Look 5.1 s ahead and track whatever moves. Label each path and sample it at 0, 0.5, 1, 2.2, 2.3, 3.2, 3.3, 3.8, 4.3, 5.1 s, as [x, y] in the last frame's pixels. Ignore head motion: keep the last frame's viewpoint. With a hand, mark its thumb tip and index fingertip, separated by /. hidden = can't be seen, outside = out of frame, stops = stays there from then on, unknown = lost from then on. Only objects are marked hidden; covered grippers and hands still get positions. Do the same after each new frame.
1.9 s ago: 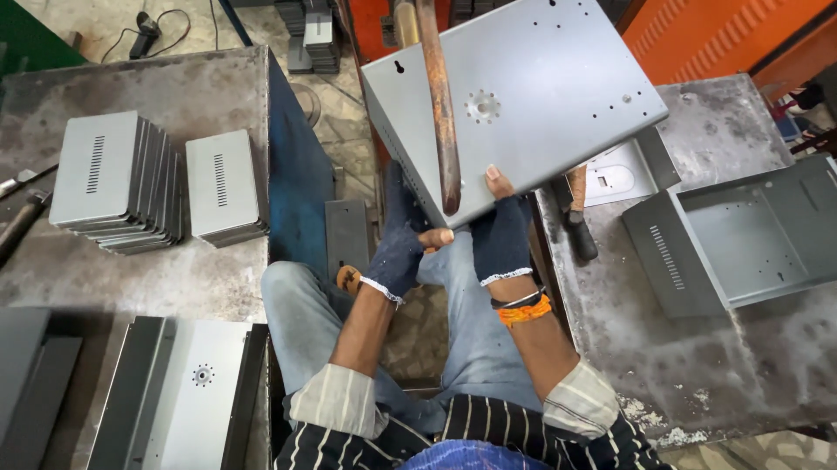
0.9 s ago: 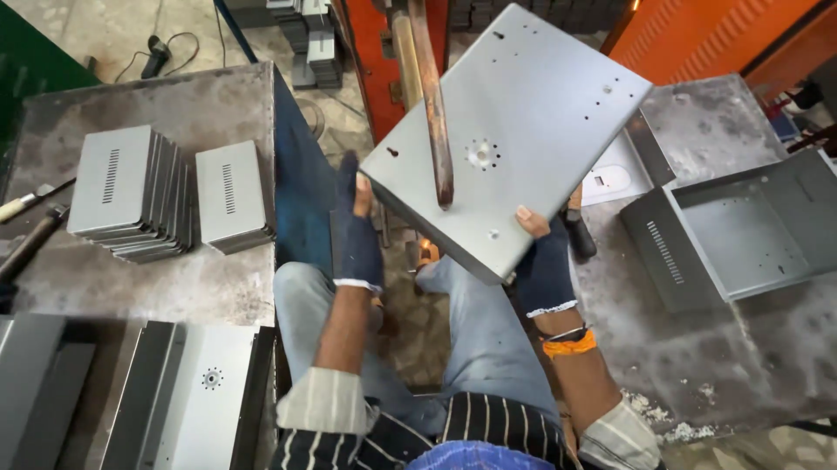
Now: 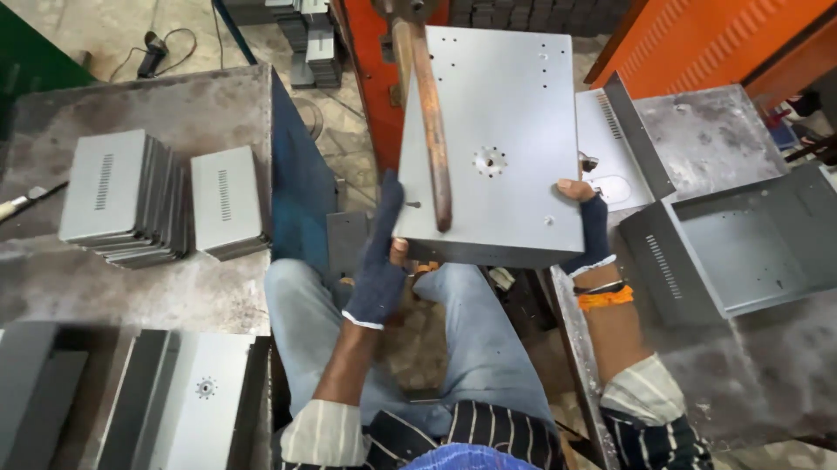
grey sheet-metal enclosure with vented end: [492, 141] [498, 146] [497, 140] [503, 133] [501, 131] [465, 139] [464, 145] [433, 141] [410, 136] [504, 206]
left hand: [402, 235]/[398, 186] [397, 229]/[412, 199] [407, 233]/[419, 201] [424, 238]/[423, 206] [426, 239]/[421, 210] [371, 240]/[371, 211] [371, 247]/[369, 220] [335, 232]/[347, 235] [326, 231]/[326, 234] [422, 202]/[399, 151]
right hand: [567, 188]/[543, 170] [571, 195]/[552, 184] [575, 180]/[555, 174] [583, 161]/[547, 155] [582, 160]/[549, 152] [542, 184]/[532, 175] [539, 181]/[533, 167] [504, 185]/[487, 170] [484, 183]/[474, 180] [469, 160]/[492, 177]

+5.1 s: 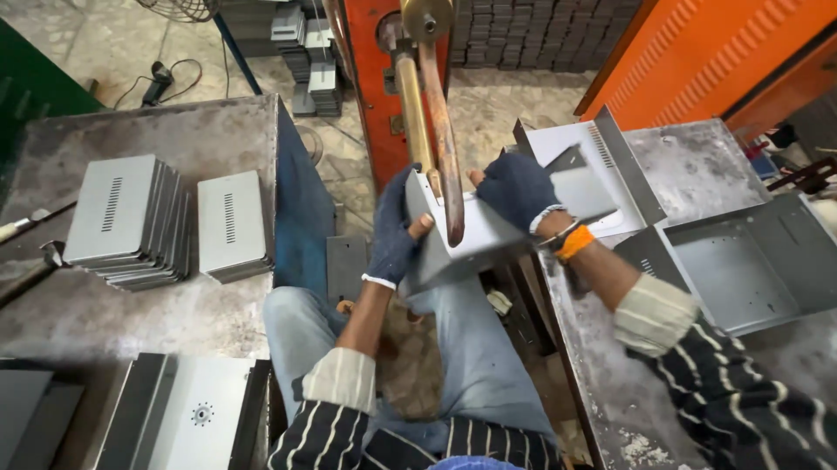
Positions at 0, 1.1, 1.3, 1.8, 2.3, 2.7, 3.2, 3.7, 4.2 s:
grey sheet-metal enclosure with vented end: [504, 219] [545, 207] [544, 209] [528, 188] [530, 185] [524, 275] [407, 291] [340, 211] [348, 203]
left hand: [426, 214]/[404, 167] [444, 265]/[424, 213] [442, 258]/[423, 207] [427, 222]/[411, 179] [392, 215]/[413, 192] [358, 255]/[398, 241] [422, 234]/[395, 267] [403, 178]/[381, 188] [425, 181]/[390, 195]
right hand: [470, 176]/[491, 192] [484, 201]/[504, 209] [477, 191]/[500, 207] [466, 164]/[489, 178] [469, 178]/[494, 192] [491, 227]/[520, 258] [553, 258]/[545, 234] [455, 247]/[466, 188] [452, 245]/[464, 195]

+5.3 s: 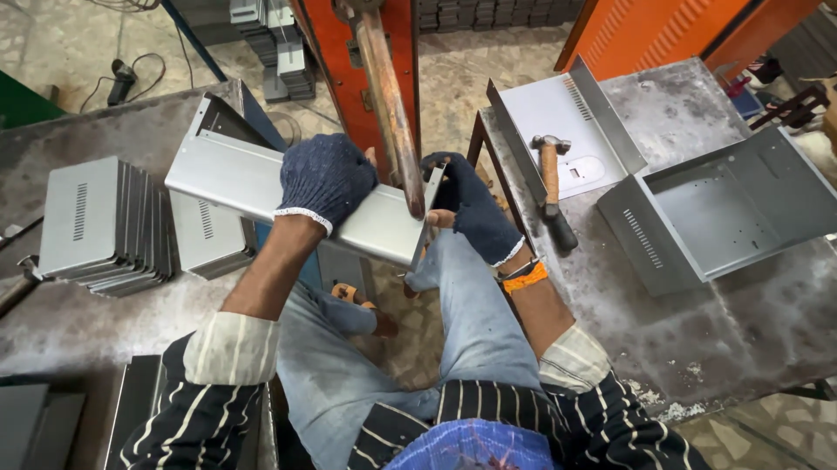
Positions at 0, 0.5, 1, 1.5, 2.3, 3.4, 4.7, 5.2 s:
grey sheet-metal enclosure with vented end: [303, 191] [298, 189] [297, 182] [297, 185] [305, 166] [319, 263] [770, 183] [735, 200]
grey U-shaped sheet-metal enclosure body: [137, 407] [137, 407] [137, 407] [137, 407] [137, 407] [137, 407] [137, 407] [197, 416]
left hand: [375, 153]/[351, 174] [374, 157]/[348, 172] [377, 157]/[354, 172] [374, 163]/[357, 169] [375, 146]/[360, 149] [390, 207]/[368, 227] [515, 283]/[503, 274] [269, 375]/[240, 383]
right hand: [421, 221]/[427, 166] [421, 225]/[430, 170] [420, 227]/[432, 168] [420, 225]/[431, 174] [437, 171]/[430, 148] [458, 260]/[457, 190] [734, 216]/[747, 229] [364, 303]/[347, 282]

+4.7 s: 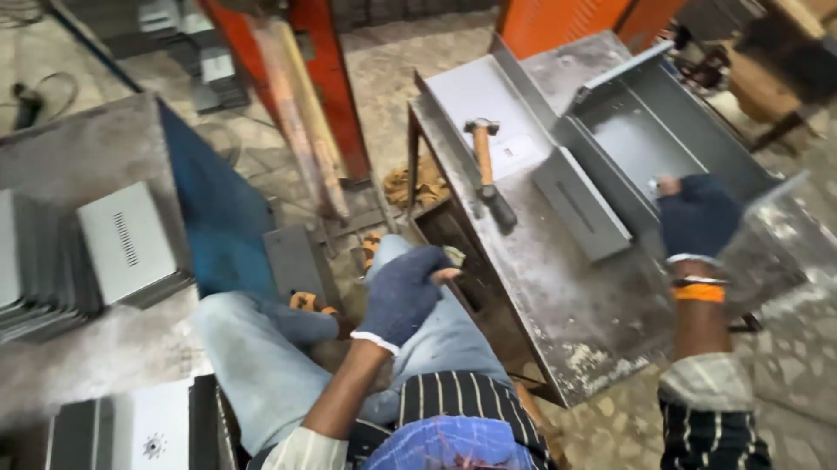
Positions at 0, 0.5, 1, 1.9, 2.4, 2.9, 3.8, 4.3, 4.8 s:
grey sheet-metal enclosure with vented end: [680, 150] [634, 164] stops
grey U-shaped sheet-metal enclosure body: [137, 431] [133, 456] [101, 418] outside [357, 328] [308, 201] [290, 137] [316, 140] [318, 154]
small grey vented end panel: [128, 242] [128, 242] [128, 242] [128, 242] [128, 242] [128, 242] [118, 224] [113, 211] [176, 231]
left hand: [456, 271]/[445, 264] [220, 400]/[189, 413] [189, 363]/[177, 360] [218, 232]/[111, 192] [451, 236]/[443, 222] [378, 257]/[379, 247] [172, 258]/[83, 285] [102, 233]/[82, 247] [197, 237]/[230, 227]
right hand: [657, 185]/[670, 196] [307, 310]/[286, 291] [222, 371]/[144, 359] [138, 279]/[218, 170] [490, 212]/[469, 229] [394, 242]/[395, 221] [398, 240]/[392, 238] [399, 244]/[397, 233] [392, 243]/[392, 226]

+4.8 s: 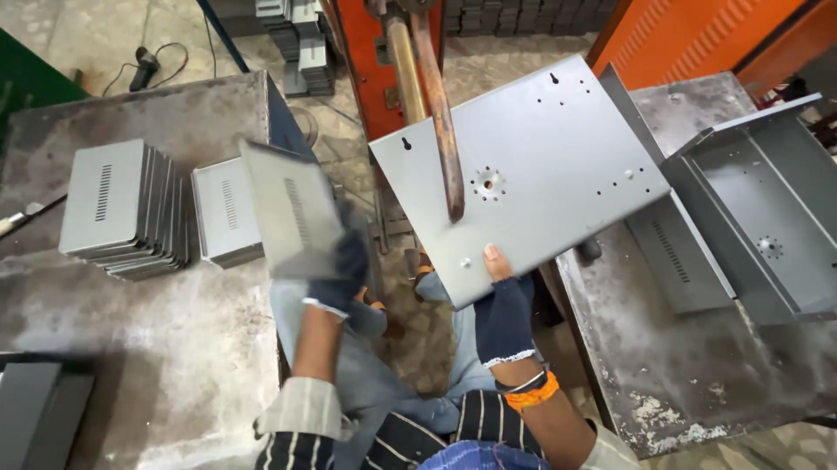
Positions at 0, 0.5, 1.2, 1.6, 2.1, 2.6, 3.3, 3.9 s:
grey U-shaped sheet-metal enclosure body: [521, 172] [523, 169] [516, 170] [520, 164] [528, 120] [520, 113] [525, 122] [497, 143]
small grey vented end panel: [296, 211] [380, 244] [402, 234] [412, 227] [426, 181] [417, 160] [410, 166] [487, 257]
left hand: [303, 218]/[332, 214] [423, 268]/[428, 249] [384, 232]/[415, 244] [410, 247]/[410, 227] [462, 256]/[408, 174] [457, 241]/[403, 158] [461, 252]/[400, 175] [402, 229]/[403, 189]
right hand: [492, 256]/[490, 237] [493, 253]/[489, 238] [493, 253]/[483, 239] [498, 250]/[494, 235] [498, 193]/[494, 181] [491, 185]/[487, 174] [496, 195]/[496, 182] [574, 190]/[552, 181]

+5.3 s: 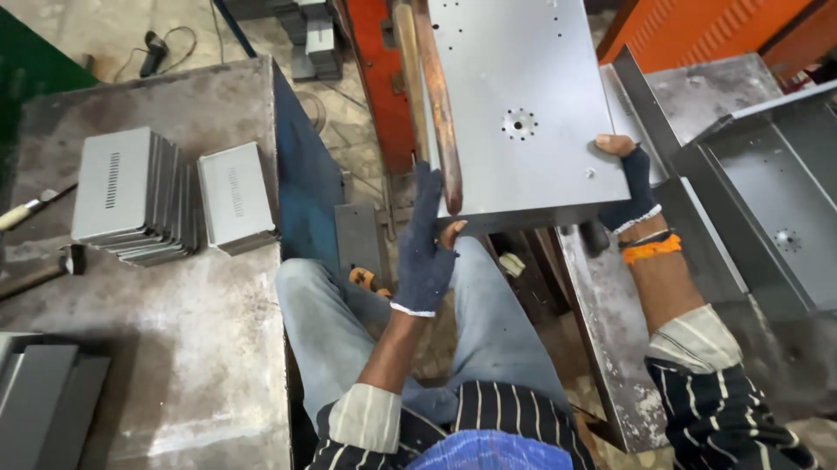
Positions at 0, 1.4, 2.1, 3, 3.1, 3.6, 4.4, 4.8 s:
grey U-shaped sheet-metal enclosure body: [519, 107] [448, 118] [426, 129] [421, 116] [416, 120] [494, 132] [542, 160] [556, 163]
small grey vented end panel: [530, 218] [443, 234] [416, 241] [400, 227] [399, 233] [476, 236] [433, 205] [441, 217]
left hand: [458, 221]/[436, 174] [360, 228]/[360, 211] [332, 227]/[347, 239] [321, 212]/[339, 215] [316, 217]/[333, 212] [409, 211]/[388, 195] [445, 191]/[419, 148] [451, 219]/[433, 163]
right hand: [604, 141]/[577, 138] [521, 175]/[503, 168] [503, 174]/[482, 169] [488, 166]/[480, 161] [481, 175]/[476, 160] [533, 205]/[516, 196] [482, 133]/[509, 148] [487, 146]/[516, 168]

